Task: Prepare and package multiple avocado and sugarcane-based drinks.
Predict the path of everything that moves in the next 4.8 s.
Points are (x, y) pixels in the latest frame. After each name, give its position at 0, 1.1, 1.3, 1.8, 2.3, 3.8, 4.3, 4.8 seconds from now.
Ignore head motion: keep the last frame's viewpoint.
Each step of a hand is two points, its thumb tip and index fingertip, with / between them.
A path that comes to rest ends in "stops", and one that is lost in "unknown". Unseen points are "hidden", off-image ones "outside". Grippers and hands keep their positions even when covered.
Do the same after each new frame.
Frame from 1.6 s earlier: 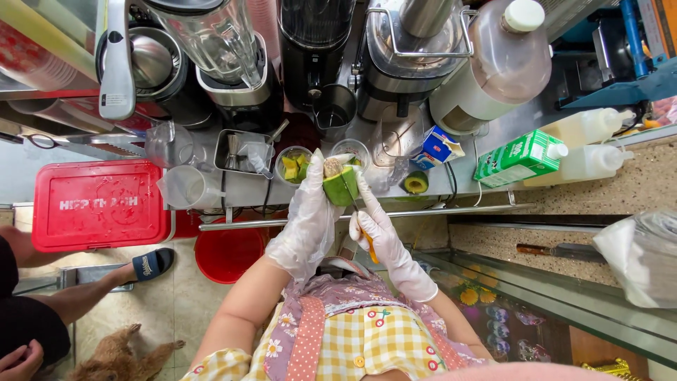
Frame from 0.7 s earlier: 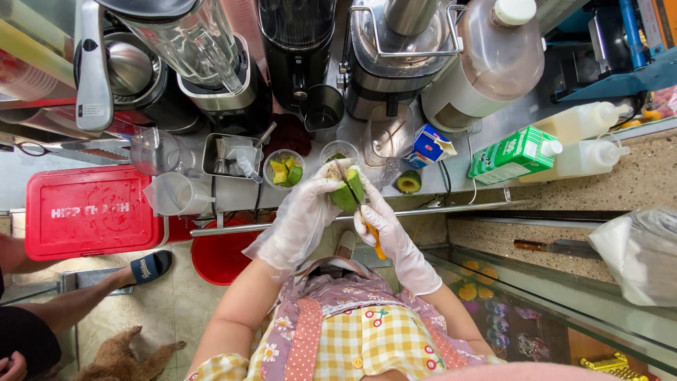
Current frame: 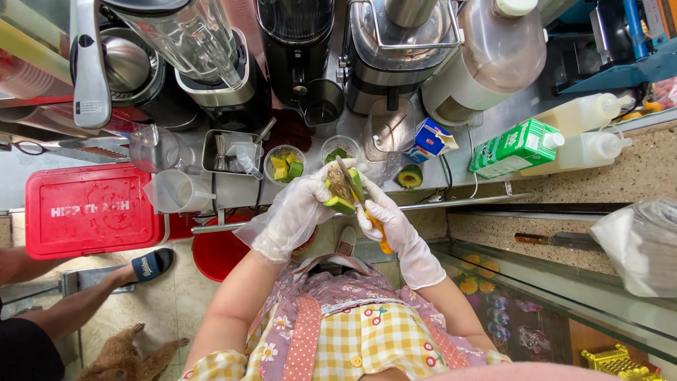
peeled avocado piece: (343, 189) (319, 214) (316, 219) (312, 228) (286, 238) (308, 206) (319, 198) (336, 187)
orange-handled knife: (364, 206) (317, 183) (316, 188) (317, 201) (324, 226) (332, 214) (363, 218) (374, 197)
left hand: (323, 195)/(356, 163) (312, 223)/(319, 198) (309, 227)/(318, 203) (305, 233)/(320, 212) (278, 229)/(299, 216) (296, 216)/(319, 186) (308, 203)/(327, 176) (321, 171)/(340, 169)
right hand: (368, 203)/(356, 175) (314, 210)/(330, 179) (312, 215)/(329, 181) (316, 228)/(324, 188) (315, 234)/(319, 200) (334, 222)/(332, 187) (359, 206)/(346, 180) (369, 183)/(358, 163)

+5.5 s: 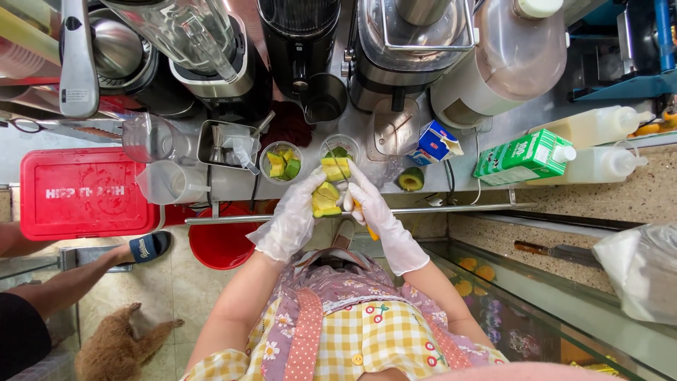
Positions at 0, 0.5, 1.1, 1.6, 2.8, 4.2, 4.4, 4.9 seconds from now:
peeled avocado piece: (328, 193) (328, 189) (325, 183) (320, 185) (324, 176) (327, 188) (327, 187) (307, 175)
orange-handled knife: (358, 203) (356, 204) (360, 198) (360, 187) (344, 199) (345, 193) (346, 194) (358, 167)
left hand: (322, 172)/(336, 162) (326, 166)/(341, 157) (322, 155)/(340, 159) (319, 168)/(338, 161) (315, 176)/(337, 164) (323, 167)/(337, 155) (321, 165)/(337, 156) (305, 147)/(321, 144)
right hand: (352, 184)/(347, 161) (351, 188)/(352, 161) (354, 177)/(358, 150) (360, 176)/(359, 153) (344, 201)/(346, 165) (346, 185)/(351, 158) (345, 183)/(350, 154) (360, 168)/(359, 146)

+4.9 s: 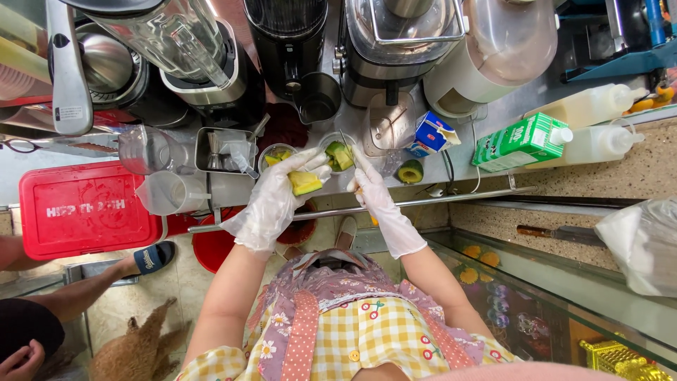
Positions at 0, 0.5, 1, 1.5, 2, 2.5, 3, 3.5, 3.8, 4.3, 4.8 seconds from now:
peeled avocado piece: (305, 182) (316, 171) (318, 181) (324, 173) (314, 169) (318, 173) (330, 165) (330, 159) hidden hidden hidden
orange-handled knife: (355, 169) (339, 198) (345, 205) (340, 189) (349, 195) (336, 199) (353, 192) (358, 191) (370, 185) (359, 190) (366, 186)
left hand: (301, 155)/(316, 150) (292, 144)/(311, 135) (284, 143)/(327, 154) (289, 146)/(323, 151) (284, 143)/(314, 148) (318, 190)/(328, 169) (325, 177)/(336, 157) (317, 164)/(319, 138) (319, 159)/(326, 131) (265, 137)/(268, 123) (299, 177)/(294, 160)
right hand: (357, 170)/(355, 149) (341, 191)/(335, 169) (347, 206)/(341, 175) (345, 198)/(344, 166) (347, 184)/(345, 157) (343, 209)/(339, 173) (352, 198)/(348, 163) (358, 185)/(355, 157) (373, 181)/(371, 159) (351, 204)/(356, 167) (359, 197)/(365, 169)

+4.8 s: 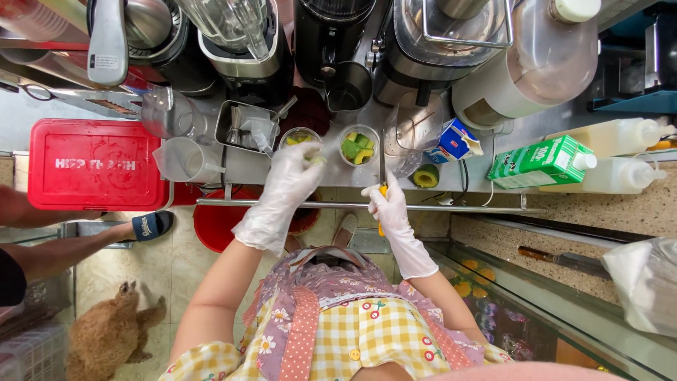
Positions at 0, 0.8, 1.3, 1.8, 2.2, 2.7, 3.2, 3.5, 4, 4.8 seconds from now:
orange-handled knife: (382, 182) (349, 196) (336, 202) (297, 169) (268, 145) stops
left hand: (322, 161)/(318, 143) (347, 189)/(356, 192) (314, 163)/(323, 167) (208, 158)/(222, 157) (219, 146)/(232, 143) (313, 156)/(319, 151) (375, 216)/(375, 210) (364, 234)/(363, 214) (275, 250)/(281, 240) (292, 235)/(290, 216)
right hand: (373, 192)/(382, 165) (358, 194)/(355, 168) (339, 217)/(341, 172) (281, 113)/(275, 106) (243, 154)/(235, 128) (300, 239)/(316, 181) (377, 208)/(377, 205) (363, 220)/(362, 219) (324, 250)/(318, 243) (320, 255)/(317, 245)

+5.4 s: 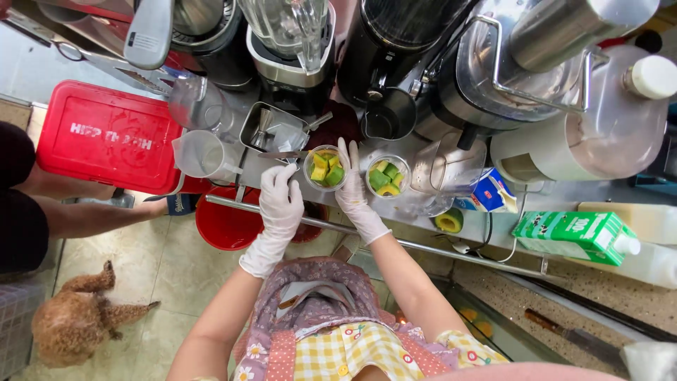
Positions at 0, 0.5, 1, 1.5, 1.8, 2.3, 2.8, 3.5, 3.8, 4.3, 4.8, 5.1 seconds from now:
orange-handled knife: (293, 155) (303, 144) (305, 124) (309, 128) (300, 132) stops
clear plastic cup of avocado chunks: (326, 168) (326, 168) (326, 168) (326, 168) (326, 168) (360, 171) (350, 162) stops
dark red cloth: (336, 125) (345, 124) (354, 146) (365, 179) (416, 211) (417, 205) (418, 199) stops
metal spoon: (318, 123) (318, 123) hidden hidden hidden hidden (330, 119) (432, 174) hidden hidden hidden (464, 210)
blue condensed milk carton: (488, 194) (488, 194) (488, 194) (488, 194) (488, 194) (488, 194) (488, 194) (488, 194) (484, 182) (483, 186) (467, 223) (351, 183)
left hand: (295, 181)/(288, 165) (285, 138)/(284, 138) (282, 121)/(280, 117) (283, 131)/(280, 105) (302, 174)/(300, 159) (335, 177)/(336, 166) (290, 173)/(274, 147) (342, 182)/(343, 152) (450, 212)/(473, 184) (467, 222)/(489, 184) (462, 255)/(475, 195) (364, 215)/(345, 160)
right hand: (331, 169)/(342, 140) (348, 156)/(356, 142) (352, 189)/(361, 191) (360, 218)/(360, 191) (418, 232)/(414, 216) (401, 227)/(405, 210) (324, 113)/(335, 107) (492, 191)/(478, 181) (515, 199)/(527, 190) (517, 194)/(519, 193) (506, 241)/(508, 220) (483, 212)/(478, 190)

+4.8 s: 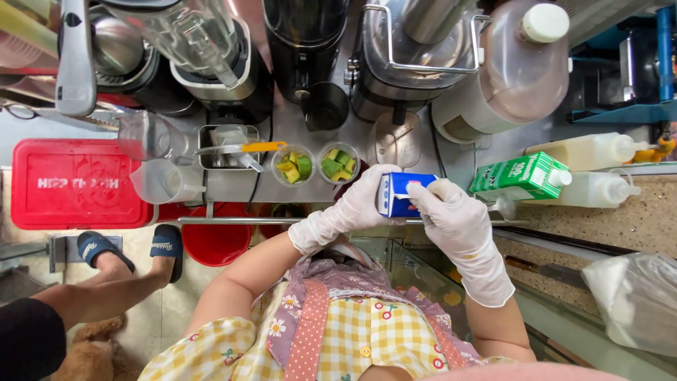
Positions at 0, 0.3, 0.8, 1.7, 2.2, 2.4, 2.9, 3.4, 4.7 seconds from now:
metal spoon: hidden (373, 187) (321, 184) (311, 178) (313, 182) stops
blue condensed milk carton: (407, 195) (298, 187) (258, 200) (257, 194) (261, 194) (258, 196) (258, 195) (250, 193) (253, 193)
left hand: (401, 225)/(396, 170) (302, 214)/(269, 170) (256, 222)/(222, 184) (256, 220)/(225, 188) (260, 220)/(230, 188) (258, 218)/(229, 188) (256, 216)/(224, 184) stops
right hand: (419, 203)/(411, 185) (379, 185)/(379, 166) (332, 202)/(330, 191) (347, 187)/(337, 182) (345, 189)/(334, 184) (344, 189)/(334, 185) (344, 189)/(334, 187) (336, 199)/(330, 191) (342, 194)/(334, 188)

